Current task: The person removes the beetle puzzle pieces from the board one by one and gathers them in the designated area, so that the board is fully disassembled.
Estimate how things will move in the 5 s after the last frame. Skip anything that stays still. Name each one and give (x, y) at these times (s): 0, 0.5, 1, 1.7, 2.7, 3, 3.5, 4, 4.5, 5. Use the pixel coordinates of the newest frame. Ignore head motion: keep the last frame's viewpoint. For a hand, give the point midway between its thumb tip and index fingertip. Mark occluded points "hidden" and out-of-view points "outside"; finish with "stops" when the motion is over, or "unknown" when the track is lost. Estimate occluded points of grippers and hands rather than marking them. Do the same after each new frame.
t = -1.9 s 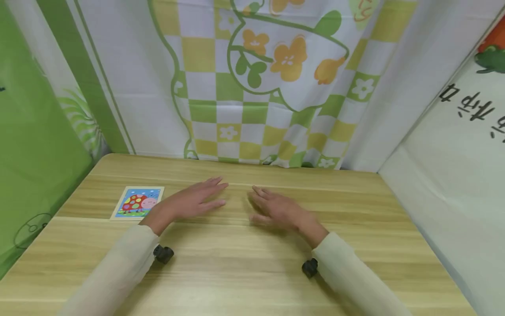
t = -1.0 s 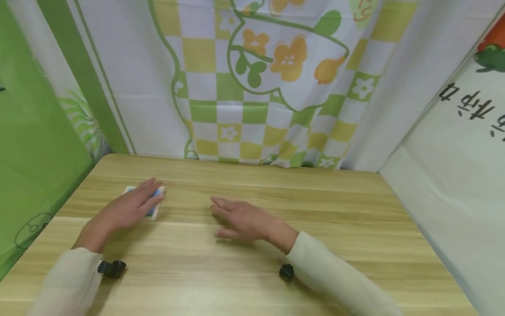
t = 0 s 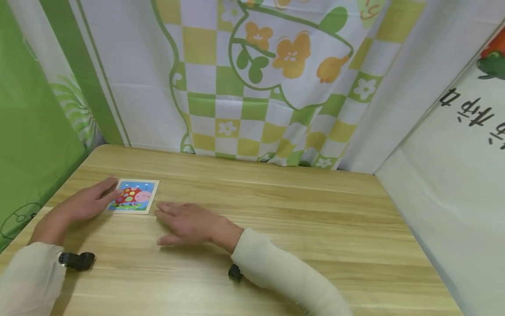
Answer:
ladybug puzzle board: (133, 197) (135, 197) (135, 196) (136, 196) (155, 198) (167, 199) (184, 203) (193, 203) (202, 204) (213, 204)
right hand: (161, 224) (148, 228) (147, 228) (149, 228) (170, 228) (185, 229) (206, 230) (218, 230) (228, 229) (238, 231)

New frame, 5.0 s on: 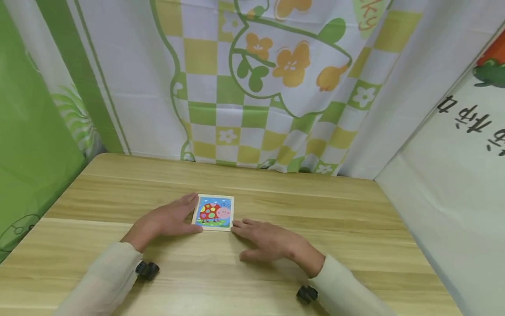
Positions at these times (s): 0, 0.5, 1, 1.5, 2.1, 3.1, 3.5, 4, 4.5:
ladybug puzzle board: (214, 212) (221, 212) stops
right hand: (239, 239) (247, 238) (248, 237) (248, 237) (249, 225) (240, 204) stops

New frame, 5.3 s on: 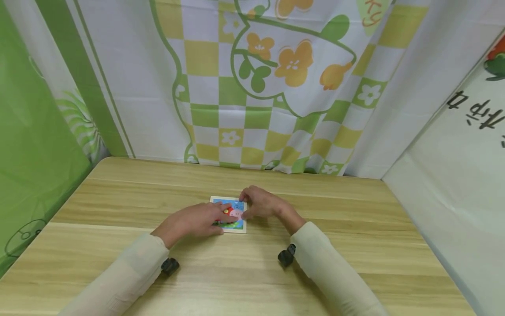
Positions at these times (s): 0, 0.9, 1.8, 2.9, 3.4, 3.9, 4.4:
blue corner puzzle piece: (238, 205) (238, 205) (239, 204) (237, 203) (239, 202) (252, 202) (277, 203)
right hand: (245, 208) (244, 208) (243, 208) (243, 199) (246, 196) (257, 195) (281, 194)

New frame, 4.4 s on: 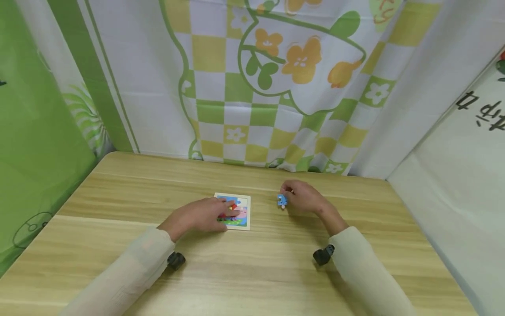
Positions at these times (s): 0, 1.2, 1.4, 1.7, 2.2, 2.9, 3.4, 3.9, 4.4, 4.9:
blue corner puzzle piece: (282, 201) (331, 207) (338, 209) (341, 210) stops
right hand: (285, 193) (334, 201) (339, 203) (343, 205) (346, 205) (342, 202) (313, 196) (277, 195) (252, 201) (246, 202)

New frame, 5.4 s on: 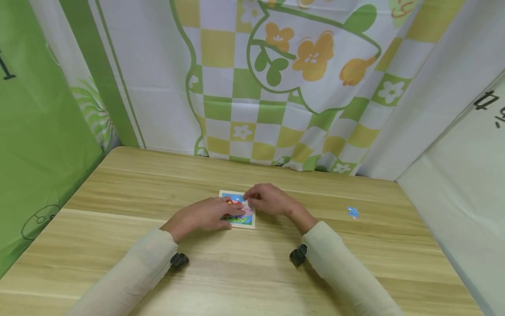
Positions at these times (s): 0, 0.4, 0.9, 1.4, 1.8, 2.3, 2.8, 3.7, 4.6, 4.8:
blue and red puzzle piece: (238, 197) (238, 197) (238, 197) (238, 197) (238, 197) (236, 198) (234, 197) (234, 196) (249, 196) (257, 197)
right hand: (250, 199) (249, 199) (249, 198) (248, 197) (248, 197) (245, 193) (243, 194) (243, 192) (256, 191) (264, 192)

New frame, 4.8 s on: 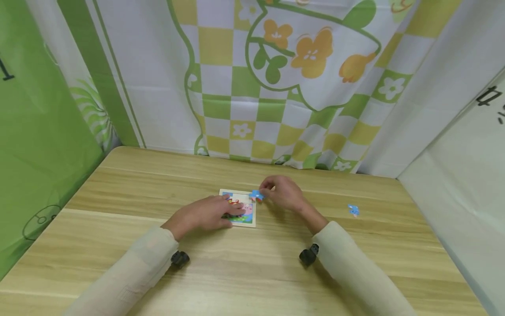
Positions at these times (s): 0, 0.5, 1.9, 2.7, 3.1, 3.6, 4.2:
blue and red puzzle piece: (256, 196) (282, 199) (327, 204) (329, 206) stops
right hand: (264, 191) (290, 194) (333, 198) (334, 201) (333, 201) (315, 195) (276, 198)

